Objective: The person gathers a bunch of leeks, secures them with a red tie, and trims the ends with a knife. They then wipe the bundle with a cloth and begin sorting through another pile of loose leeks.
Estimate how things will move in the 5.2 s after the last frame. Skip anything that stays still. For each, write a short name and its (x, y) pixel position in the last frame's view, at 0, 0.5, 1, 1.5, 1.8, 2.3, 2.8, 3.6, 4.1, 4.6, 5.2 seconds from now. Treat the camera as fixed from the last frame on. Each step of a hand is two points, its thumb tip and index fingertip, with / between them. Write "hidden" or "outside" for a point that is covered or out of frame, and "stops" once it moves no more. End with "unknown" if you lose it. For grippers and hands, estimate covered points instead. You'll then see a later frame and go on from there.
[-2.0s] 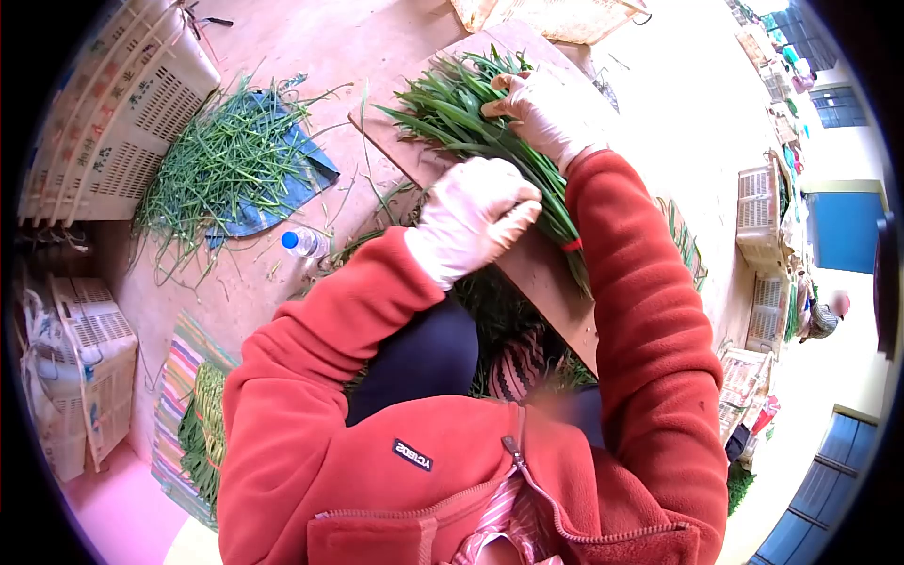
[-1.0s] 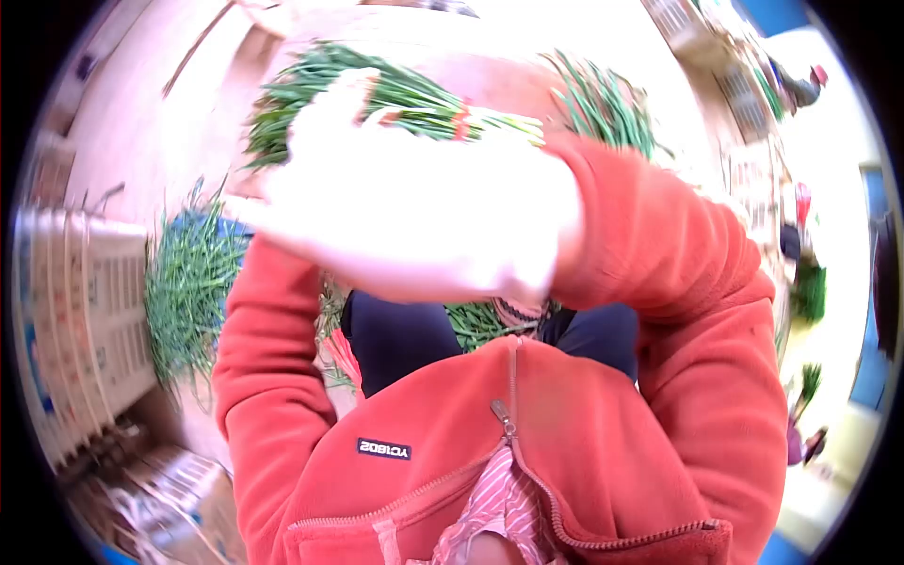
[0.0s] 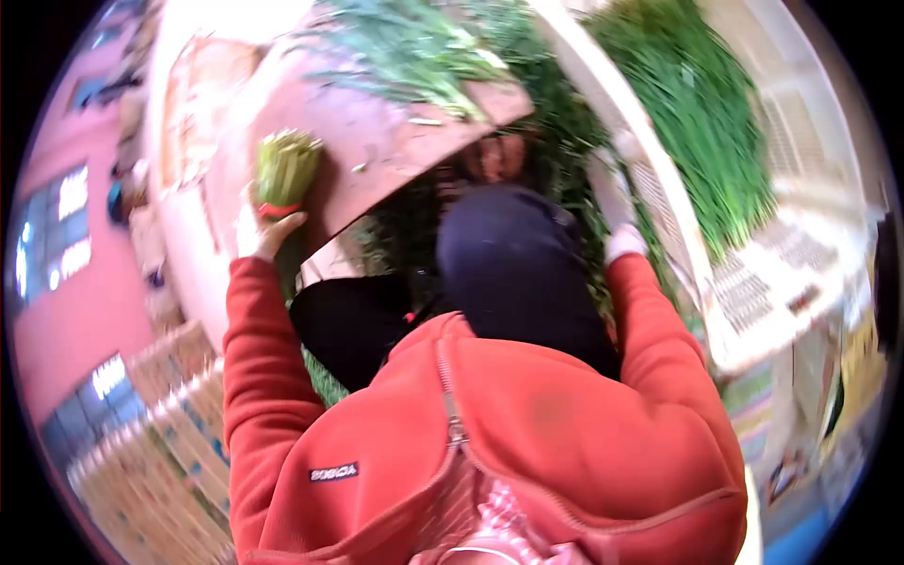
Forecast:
leek bundle with red tie: (281, 212) (299, 212) (296, 216) (259, 232) (258, 234) (262, 231) (259, 229) (261, 233) (271, 238) stops
knife with dark handle: (612, 194) (610, 243) (332, 75) (280, 142) (285, 162) (289, 161) (285, 152) (287, 138) (528, 137) hidden hidden
left hand: (301, 214)/(258, 179) (310, 184)/(262, 137) (296, 189)/(273, 146) (308, 178)/(281, 142) (309, 175)/(285, 152) (314, 169)/(291, 151) (307, 171)/(283, 154) (297, 171)/(267, 155) (312, 97)/(292, 97) (370, 237)/(363, 241) (366, 302)/(364, 292)
right hand: (609, 236)/(619, 231) (622, 294)/(627, 308) (379, 140)/(410, 150) (303, 170)/(329, 173) (312, 193)/(337, 179) (316, 190)/(341, 185) (306, 175)/(332, 176) (305, 158)/(325, 165) (560, 238)/(579, 203) (660, 281)/(666, 277) (445, 249)/(468, 242)

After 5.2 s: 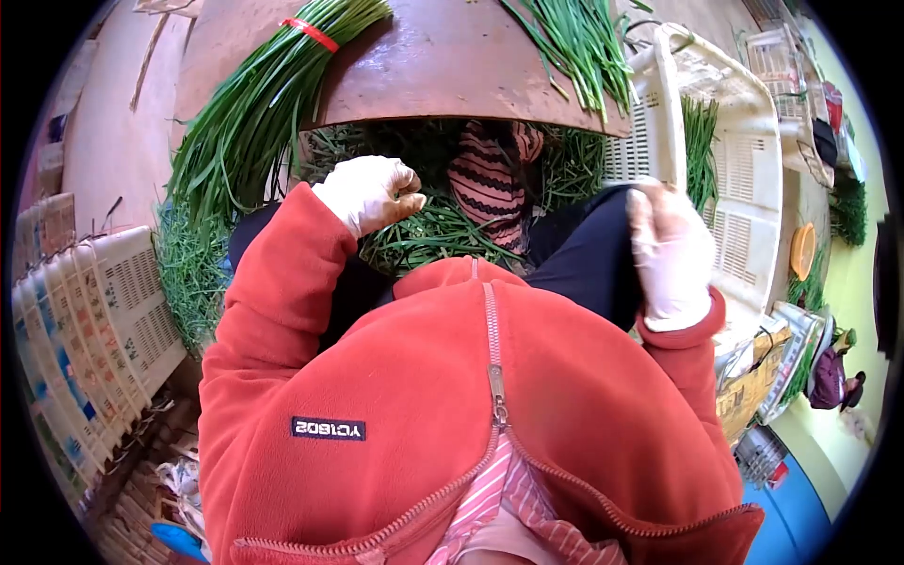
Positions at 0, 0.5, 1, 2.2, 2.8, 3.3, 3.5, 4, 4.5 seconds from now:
leek bundle with red tie: (268, 85) (268, 85) (268, 85) (275, 91) (282, 74) (273, 69) (262, 73) (263, 46) (222, 31)
pink and black striped cloth: (490, 181) (470, 193) (625, 239) (438, 50) (428, 51) (420, 51) (359, 31) (351, 19) (399, 48)
left hand: (414, 206)/(403, 195) (404, 204)/(395, 184) (513, 252)/(529, 212) (298, 92)/(276, 26) (280, 68)/(297, 27) (309, 80)/(285, 9) (318, 83)/(294, 5) (296, 52)/outside (228, 25)/outside
right hand: (629, 200)/(633, 204) (481, 156)/(483, 154) (804, 246)/(790, 197) outside outside outside (337, 24)/(303, 9) (361, 22)/(323, 0) (367, 30)/(351, 15)

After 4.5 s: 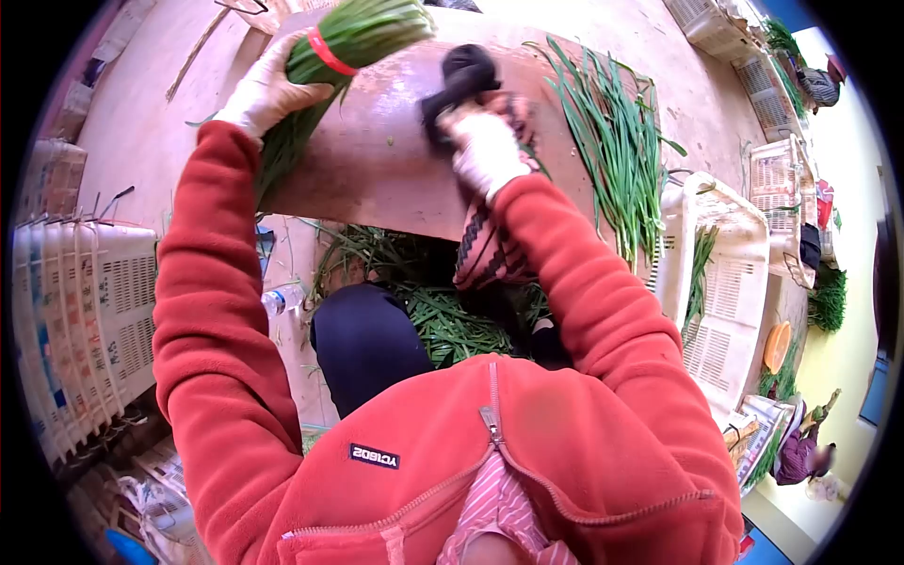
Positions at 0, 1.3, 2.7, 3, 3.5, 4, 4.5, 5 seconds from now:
leek bundle with red tie: (308, 78) (369, 137) (354, 133) (349, 115) (357, 102) (361, 99) (352, 135) (348, 134)
pink and black striped cloth: (487, 177) (505, 205) (513, 219) (520, 220) (520, 214) (502, 218) (512, 252) (512, 252)
left hand: (333, 87)/(321, 34) (411, 169)/(405, 78) (416, 181)/(414, 81) (385, 133)/(409, 57) (384, 125)/(410, 57) (387, 124)/(412, 57) (375, 156)/(418, 97) (371, 155)/(416, 97)
right hand: (459, 144)/(448, 122) (502, 101)/(481, 62) (534, 119)/(500, 82) (553, 131)/(536, 95) (548, 118)/(541, 88) (518, 120)/(503, 87) (513, 210)/(528, 200) (450, 157)/(445, 153)

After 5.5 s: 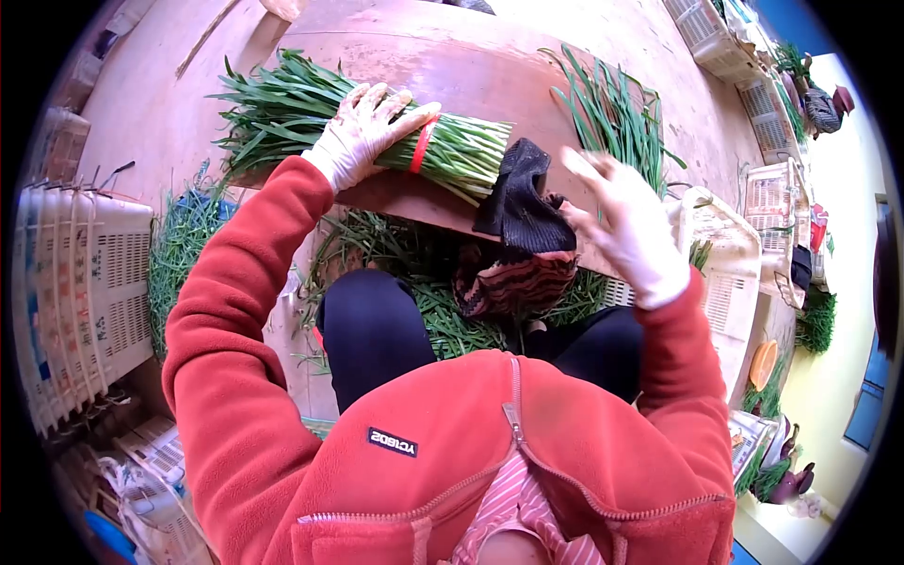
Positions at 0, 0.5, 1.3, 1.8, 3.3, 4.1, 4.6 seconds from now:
leek bundle with red tie: (364, 130) (367, 121) (708, 499) outside hidden hidden hidden
pink and black striped cloth: (520, 243) (520, 243) (520, 243) (520, 243) (532, 266) (482, 330) (482, 330)
bunch of loose leeks: (619, 124) (619, 124) (619, 124) (619, 124) (619, 124) (583, 126) (444, 187)
left hand: (384, 158)/(436, 104) (335, 206)/(353, 199) (738, 528)/(745, 502) (624, 485)/(622, 476) (605, 223)/(595, 199) (535, 258)/(529, 249) (461, 170)/(469, 148)
right hand: (572, 217)/(573, 162) (448, 167)/(448, 135) (718, 500)/(733, 470) outside (682, 464)/(695, 455) (588, 197)/(612, 155) (529, 274)/(546, 209)

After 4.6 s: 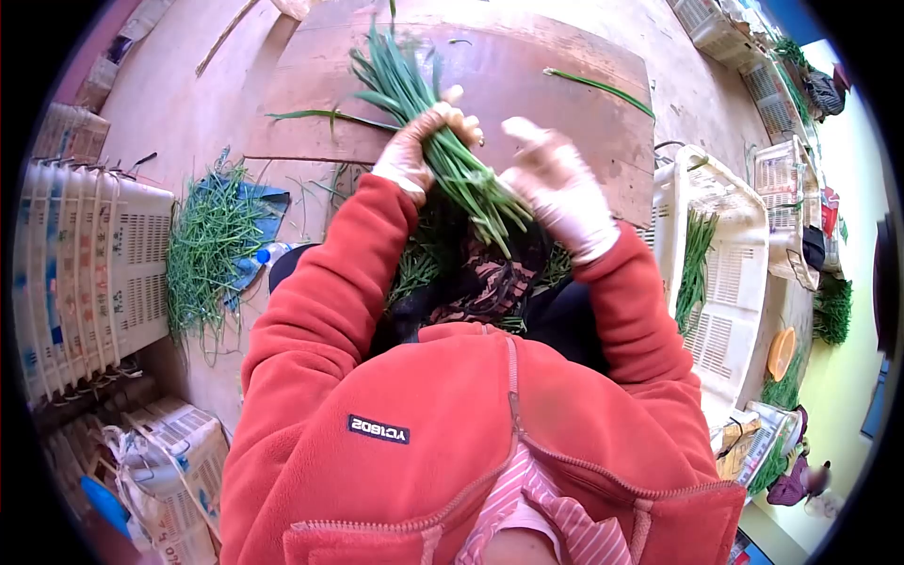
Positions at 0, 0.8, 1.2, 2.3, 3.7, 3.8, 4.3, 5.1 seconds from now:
bunch of loose leeks: (438, 138) (409, 77) (381, 73) (404, 78) (453, 33) (450, 33) (481, 89) (473, 144)
left hand: (444, 108)/(455, 97) (410, 47)/(421, 41) (371, 38)/(381, 31) (400, 50)/(408, 46) (483, 50)/(479, 45) (478, 40)/(482, 38) (499, 120)/(509, 148) (487, 186)/(506, 179)
right hand: (505, 184)/(516, 127) (565, 179)/(559, 165) (593, 185)/(594, 144) (564, 183)/(572, 153) (496, 139)/(525, 60) (484, 144)/(504, 69) (515, 149)/(520, 149) (564, 169)/(563, 155)

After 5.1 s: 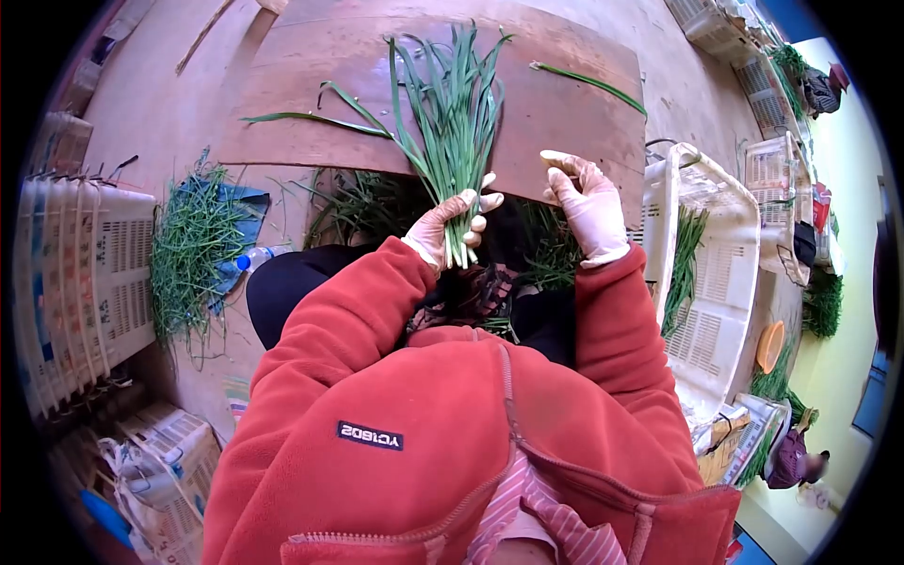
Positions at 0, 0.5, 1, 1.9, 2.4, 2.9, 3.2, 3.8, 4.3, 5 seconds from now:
bunch of loose leeks: (452, 148) (483, 147) (509, 157) (501, 137) (517, 144) (502, 143) (504, 143) (489, 137) (492, 110) (521, 130)
left hand: (467, 192)/(488, 182) (493, 198)/(520, 206) (520, 220)/(532, 227) (486, 213)/(514, 199) (502, 218)/(511, 239) (502, 198)/(509, 219) (509, 192)/(513, 211) (496, 181)/(507, 220) (491, 171)/(505, 191) (510, 183)/(518, 208)
right hand: (550, 173)/(549, 157) (547, 166)/(547, 152) (511, 90)/(526, 64) (641, 141)/(644, 120) (621, 135)/(622, 121) (591, 153)/(588, 148) (564, 198)/(564, 176) (778, 93)/(778, 41) (655, 115)/(657, 84) (581, 48)/(581, 62)

